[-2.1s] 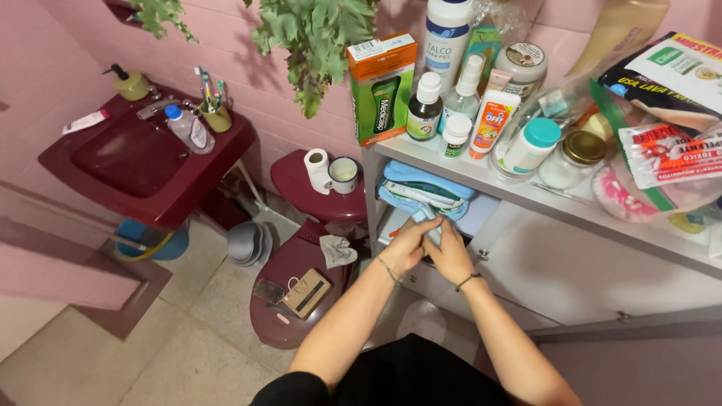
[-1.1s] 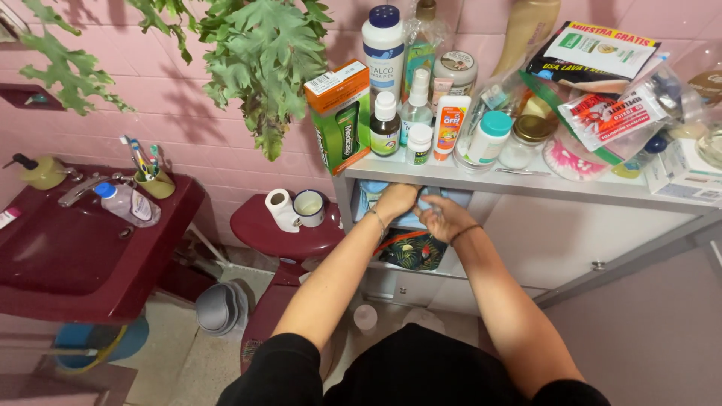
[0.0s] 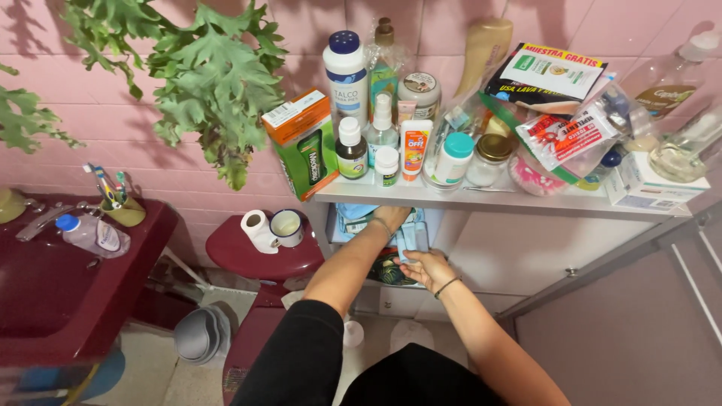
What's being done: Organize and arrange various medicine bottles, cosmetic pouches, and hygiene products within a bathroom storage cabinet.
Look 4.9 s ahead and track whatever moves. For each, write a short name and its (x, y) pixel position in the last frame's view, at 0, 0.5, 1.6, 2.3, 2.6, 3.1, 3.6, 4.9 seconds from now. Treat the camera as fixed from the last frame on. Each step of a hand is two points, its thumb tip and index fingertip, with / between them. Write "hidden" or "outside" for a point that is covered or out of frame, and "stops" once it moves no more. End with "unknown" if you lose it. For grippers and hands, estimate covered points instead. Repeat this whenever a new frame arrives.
light blue zip pouch: (367, 219) (354, 231) (382, 237) (358, 224) stops
bunch of small pale blue tubes: (413, 239) (407, 239) (407, 253) (403, 229) (399, 221) (406, 221) stops
left hand: (405, 206)/(405, 198) (393, 214)/(398, 206) (362, 241)/(366, 233) (384, 221)/(393, 209) (376, 221)/(387, 202) (392, 242)/(393, 214) (385, 223)/(388, 212) (389, 218)/(391, 210)
right hand: (406, 252)/(403, 254) (403, 248)/(398, 251) (411, 259)/(404, 263) (401, 233)/(395, 242) (403, 225)/(394, 233) (399, 227)/(397, 232) (398, 219)/(404, 230) (405, 221)/(417, 210)

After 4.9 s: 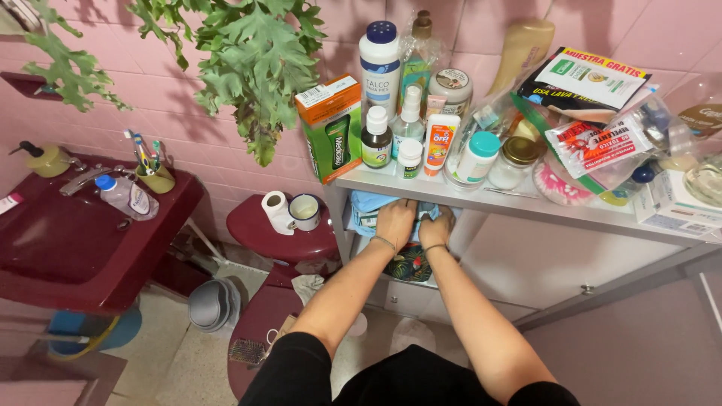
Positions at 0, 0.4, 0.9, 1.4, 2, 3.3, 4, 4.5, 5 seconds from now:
light blue zip pouch: (381, 212) (384, 218) (407, 224) (406, 227) (402, 228) (399, 182) (408, 182) stops
bunch of small pale blue tubes: (426, 211) (421, 231) hidden hidden hidden hidden (435, 166) stops
dark tropical-print pouch with orange zipper: (408, 264) (408, 264) (408, 264) (408, 264) (408, 264) (408, 264) (426, 243) stops
left hand: (410, 210)/(412, 203) (408, 237)/(411, 216) (427, 246)/(436, 239) (400, 248)/(413, 234) (366, 299)/(370, 291) (371, 284)/(374, 278) (403, 232)/(394, 218) (405, 210)/(399, 197) (411, 210)/(411, 197)
right hand: (425, 216)/(438, 207) (416, 241)/(430, 234) (431, 262)/(446, 247) (426, 264)/(446, 241) (427, 269)/(447, 254) (386, 221)/(384, 205) (402, 252)/(397, 236) (390, 258)/(406, 236) (392, 258)/(407, 237)

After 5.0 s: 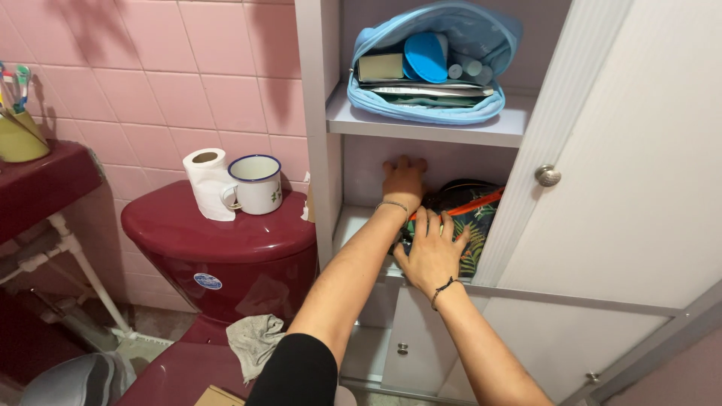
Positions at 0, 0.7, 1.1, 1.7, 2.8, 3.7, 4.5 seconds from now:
dark tropical-print pouch with orange zipper: (453, 229) (454, 232) (464, 199) stops
white cream tube with grey cap: hidden (394, 205) (384, 235) (434, 196) hidden hidden hidden
small clear spray bottle: hidden hidden (407, 218) (470, 181) hidden hidden hidden
left hand: (422, 186)/(422, 166) (394, 177)/(402, 162) (401, 201)/(400, 186) (471, 151)/(473, 137) unknown
right hand: (399, 246)/(423, 208) (400, 245)/(425, 208) (422, 236)/(433, 205) (439, 233)/(410, 204) unknown

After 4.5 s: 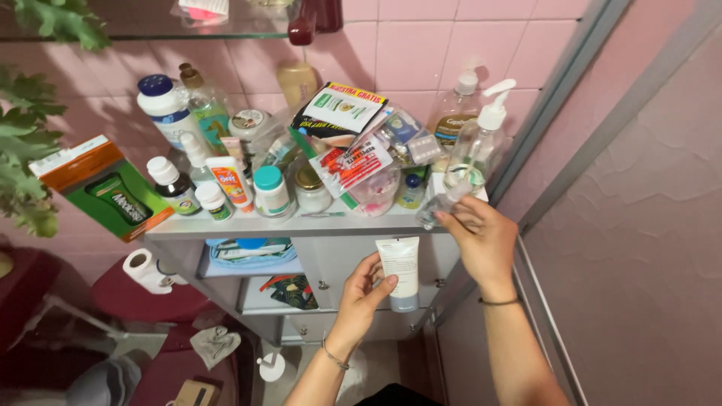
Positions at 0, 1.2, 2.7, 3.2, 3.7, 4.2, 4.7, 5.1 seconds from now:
light blue zip pouch: (250, 253) (250, 253) (243, 257) (238, 254) (236, 251) (240, 244) (253, 244) (254, 254)
white cream tube with grey cap: (399, 272) (283, 285) (294, 267) (266, 266) (239, 251) (248, 251) (257, 251) (263, 252)
small clear spray bottle: (442, 205) (410, 202) stops
left hand: (394, 280)/(392, 253) (273, 292)/(270, 270) (216, 285)/(210, 281) (216, 275)/(211, 272) (219, 278)/(214, 274) stops
right hand: (442, 214)/(452, 200) (284, 287)/(282, 278) (294, 273)/(301, 263) (265, 264)/(280, 253) (246, 263)/(242, 249) (259, 248)/(258, 243) (267, 244)/(266, 234) (265, 258)/(263, 244)

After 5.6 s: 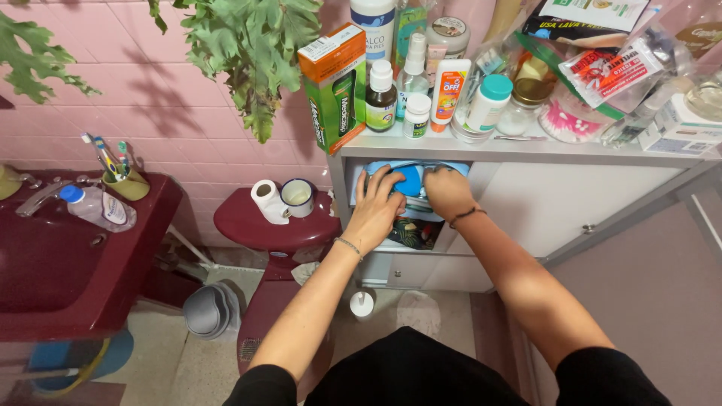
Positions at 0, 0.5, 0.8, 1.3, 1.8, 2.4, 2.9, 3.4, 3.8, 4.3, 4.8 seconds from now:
light blue zip pouch: (411, 188) (409, 190) (409, 187) (409, 191) (408, 185) (422, 260) (353, 311) (292, 291) (304, 288) (286, 281) (279, 298)
left hand: (401, 211)/(399, 205) (400, 208)/(396, 204) (403, 208)/(398, 203) (407, 197)/(403, 191) (381, 247)/(376, 235) (400, 277)/(404, 247) (342, 325)/(347, 311) (275, 290)/(274, 301) (295, 282)/(282, 276) (298, 299)/(289, 287) (371, 283)/(367, 271)
right hand: (434, 183)/(432, 176) (443, 199)/(437, 172) (418, 224)/(433, 153) (422, 206)/(422, 175) (425, 205)/(428, 174) (455, 292)/(460, 250) (384, 318)/(371, 294) (310, 301)/(313, 288) (315, 310)/(321, 304) (325, 303)/(333, 285) (401, 270)/(403, 261)

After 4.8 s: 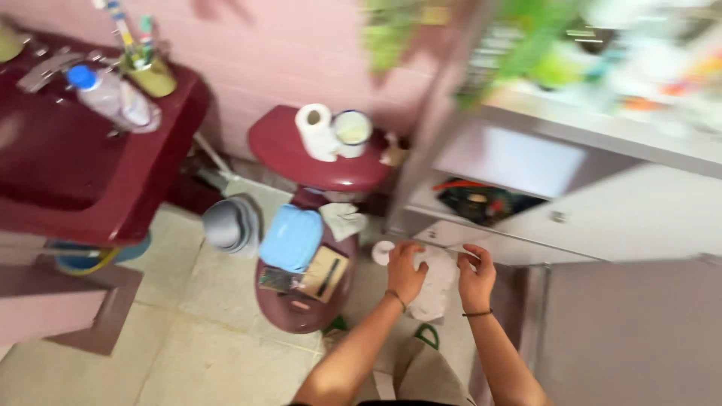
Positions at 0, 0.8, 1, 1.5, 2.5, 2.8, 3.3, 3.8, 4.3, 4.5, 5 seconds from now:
dark tropical-print pouch with orange zipper: (483, 202) (496, 225) (513, 220) (497, 273) outside outside outside outside outside outside (315, 379)
left hand: (424, 265)/(422, 251) (478, 209)/(465, 202) (486, 204)/(484, 199) (483, 305)/(475, 304) outside outside outside outside outside outside (278, 385)/(274, 380)
right hand: (462, 257)/(467, 248) (503, 268)/(508, 260) (503, 265)/(503, 256) (506, 258)/(484, 259) outside outside outside outside outside (385, 390)/(386, 398) (351, 329)/(347, 335)

